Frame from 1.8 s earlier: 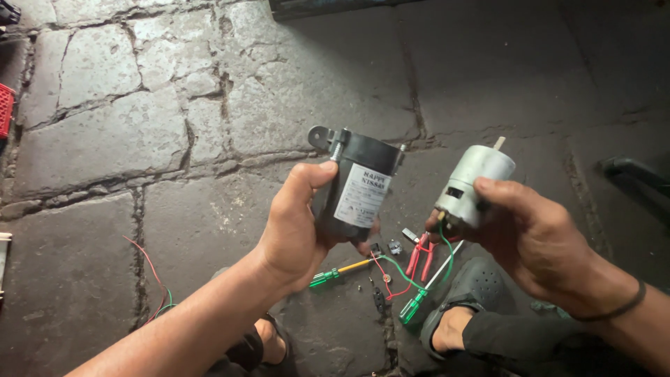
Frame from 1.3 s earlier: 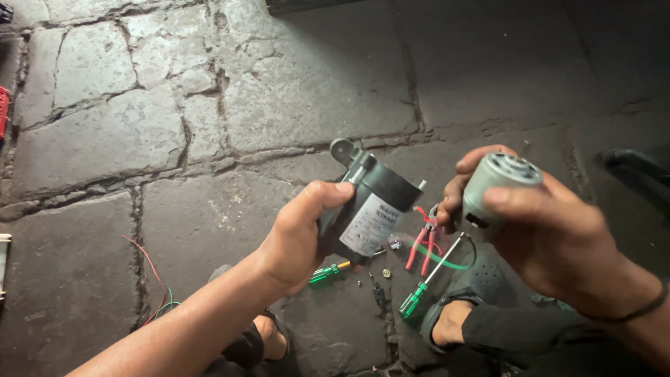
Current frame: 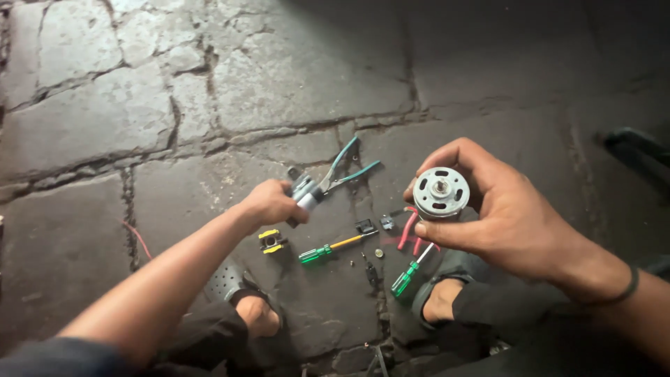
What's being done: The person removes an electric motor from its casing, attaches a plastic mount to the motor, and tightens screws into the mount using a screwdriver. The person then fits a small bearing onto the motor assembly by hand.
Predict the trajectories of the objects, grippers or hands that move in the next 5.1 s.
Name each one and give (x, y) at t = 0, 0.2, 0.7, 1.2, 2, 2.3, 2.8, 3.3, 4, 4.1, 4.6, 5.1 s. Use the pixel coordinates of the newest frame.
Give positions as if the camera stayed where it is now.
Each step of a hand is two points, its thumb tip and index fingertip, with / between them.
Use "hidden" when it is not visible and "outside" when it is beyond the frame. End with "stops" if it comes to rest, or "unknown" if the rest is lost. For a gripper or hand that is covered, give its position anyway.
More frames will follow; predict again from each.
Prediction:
black motor casing with white label: (305, 193) (300, 206) (307, 219) hidden hidden (264, 175) stops
silver electric motor with wires: (441, 195) (444, 189) (440, 190) (451, 164) (286, 192) (306, 187) (306, 196) (289, 189) (342, 154) (345, 153) (347, 152) (339, 153)
black plastic mount: (372, 275) (372, 275) (372, 275) (372, 275) (372, 275) (372, 275) (371, 251) (366, 234) (317, 63) (320, 41) outside hidden
left hand: (303, 219)/(297, 207) (299, 231)/(289, 217) (306, 228)/(296, 215) (419, 190)/(463, 137) (311, 230)/(305, 184) (324, 208)/(317, 175) (308, 216)/(312, 183) (299, 213)/(295, 177) (355, 181)/(351, 145) (359, 181)/(357, 146) (354, 179)/(358, 143) (359, 187)/(355, 146)
right hand: (424, 228)/(423, 182) (428, 224)/(431, 182) (422, 220)/(420, 181) (437, 171)/(438, 151) (387, 215)/(399, 211) (375, 257)/(390, 246) (374, 265)/(395, 254) (329, 244)/(338, 230) (387, 131)/(379, 120) (389, 124)/(378, 115) (386, 145)/(372, 127) (372, 160)/(354, 132)

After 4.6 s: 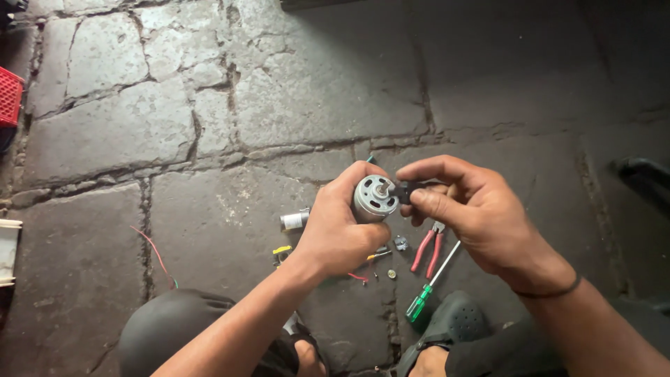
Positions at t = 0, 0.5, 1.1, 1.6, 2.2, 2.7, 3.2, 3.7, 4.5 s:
silver electric motor with wires: (375, 198) (368, 199) (373, 212) (380, 225) (380, 233) (381, 238) (380, 237) stops
black plastic mount: (408, 192) hidden (403, 209) (394, 232) (390, 244) (383, 251) (381, 255) (383, 248) (380, 254)
left hand: (381, 225)/(386, 190) (386, 234)/(383, 193) (386, 238)/(389, 201) (389, 245)/(396, 209) (393, 248)/(401, 213) (388, 251)/(401, 222) (389, 247)/(398, 223) (388, 245)/(394, 217) (390, 247)/(396, 223)
right hand: (415, 196)/(400, 175) (406, 216)/(389, 188) (404, 222)/(395, 187) (406, 243)/(393, 207) (405, 253)/(396, 216) (400, 261)/(397, 224) (392, 260)/(392, 227) (391, 257)/(391, 220) (397, 259)/(387, 228)

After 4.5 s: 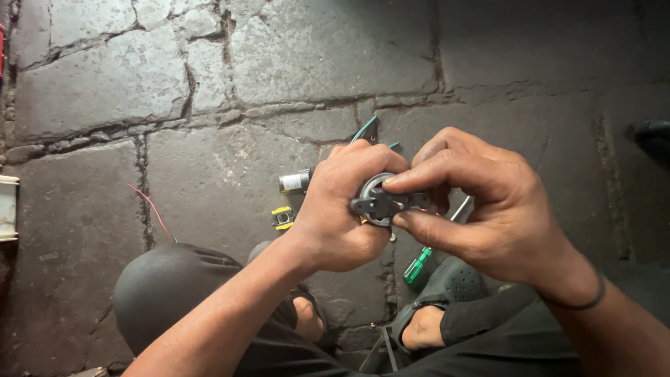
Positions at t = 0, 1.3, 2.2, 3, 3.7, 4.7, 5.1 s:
silver electric motor with wires: (380, 199) (379, 196) (381, 198) (381, 195) (376, 178) (375, 179) (367, 174)
black plastic mount: (387, 204) (386, 200) (388, 202) (387, 199) (381, 183) (379, 183) (371, 177)
left hand: (395, 211)/(404, 184) (394, 209)/(402, 180) (397, 210)/(405, 183) (391, 208)/(400, 179) (387, 191)/(397, 163) (382, 192)/(394, 164) (368, 187)/(385, 157)
right hand: (404, 224)/(394, 188) (397, 220)/(392, 187) (399, 221)/(403, 183) (400, 217)/(397, 182) (411, 192)/(415, 164) (409, 192)/(412, 168) (422, 151)/(420, 134)

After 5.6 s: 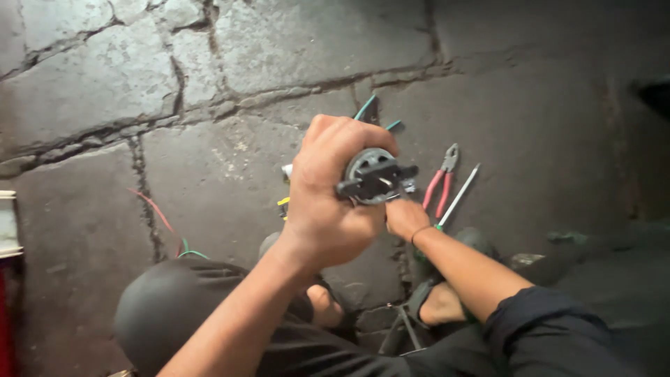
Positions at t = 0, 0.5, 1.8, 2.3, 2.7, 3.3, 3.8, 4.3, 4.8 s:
silver electric motor with wires: (372, 175) (370, 150) (356, 167) (363, 172) (368, 180) (368, 185) (368, 186) (369, 185) (365, 180)
black plastic mount: (377, 182) (376, 155) (360, 167) (367, 172) (372, 182) (374, 187) (373, 189) (374, 188) (370, 183)
left hand: (377, 188)/(386, 157) (380, 159)/(378, 134) (361, 182)/(369, 148) (365, 190)/(379, 159) (378, 190)/(383, 156) (378, 195)/(384, 162) (375, 196)/(385, 163) (376, 196)/(385, 165) (366, 191)/(381, 161)
right hand: (391, 218)/(393, 217) (382, 213)/(381, 192) (398, 144)/(393, 135) (414, 185)/(416, 154) (390, 200)/(395, 159) (388, 204)/(392, 170) (390, 205)/(394, 171) (389, 205)/(393, 171) (429, 161)/(423, 138)

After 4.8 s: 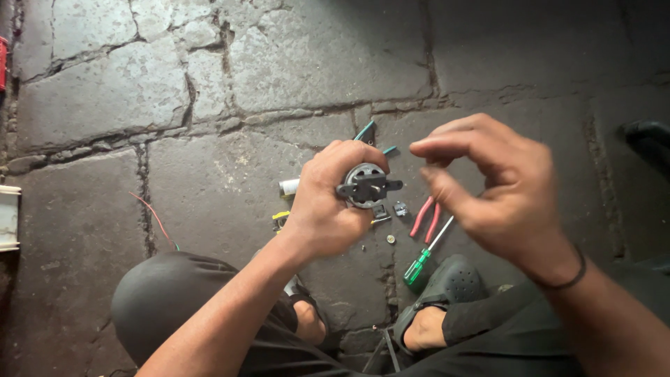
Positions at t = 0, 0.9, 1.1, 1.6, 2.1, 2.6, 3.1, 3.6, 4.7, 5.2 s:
right hand: (424, 169)/(418, 147) (398, 200)/(394, 186) (396, 201)/(394, 188) (393, 198)/(394, 178) (390, 196)/(397, 178) (394, 193)/(390, 176) (392, 194)/(394, 177) (392, 195)/(396, 181) stops

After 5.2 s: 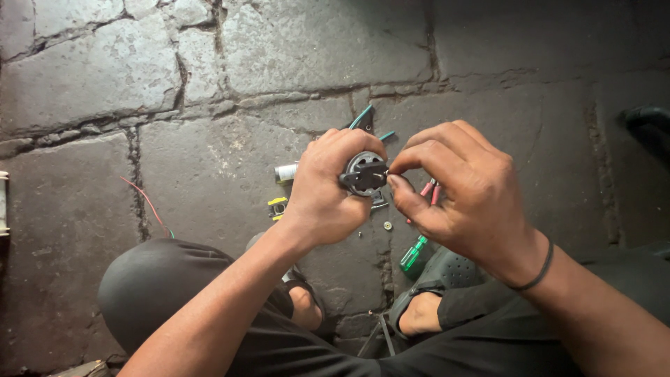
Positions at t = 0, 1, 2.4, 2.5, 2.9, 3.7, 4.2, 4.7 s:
silver electric motor with wires: (365, 174) (361, 175) (320, 139) (320, 137) (302, 110) (355, 148) (362, 156) (363, 158)
black plastic mount: (368, 176) (365, 177) (323, 140) (324, 139) (302, 113) (359, 150) (364, 158) (365, 159)
small metal screw: (387, 173) (384, 173) (346, 131) (346, 128) (324, 98) (376, 146) (381, 154) (381, 158)
green screwdriver with yellow shaft: (379, 206) (379, 206) (377, 173) (377, 172) (443, 230) (596, 53) (560, 63) (540, 76)
left hand: (376, 180)/(377, 159) (364, 184)/(375, 157) (331, 154)/(332, 113) (337, 149)/(333, 109) (327, 136)/(321, 95) (358, 164)/(368, 133) (363, 171)/(374, 140) (365, 172)/(376, 143)
right hand: (394, 180)/(400, 167) (424, 120)/(423, 123) (349, 208)/(351, 195) (362, 185)/(363, 170) (448, 246)/(435, 251) (608, 111)/(639, 68) (577, 112)/(606, 56) (558, 126)/(571, 70)

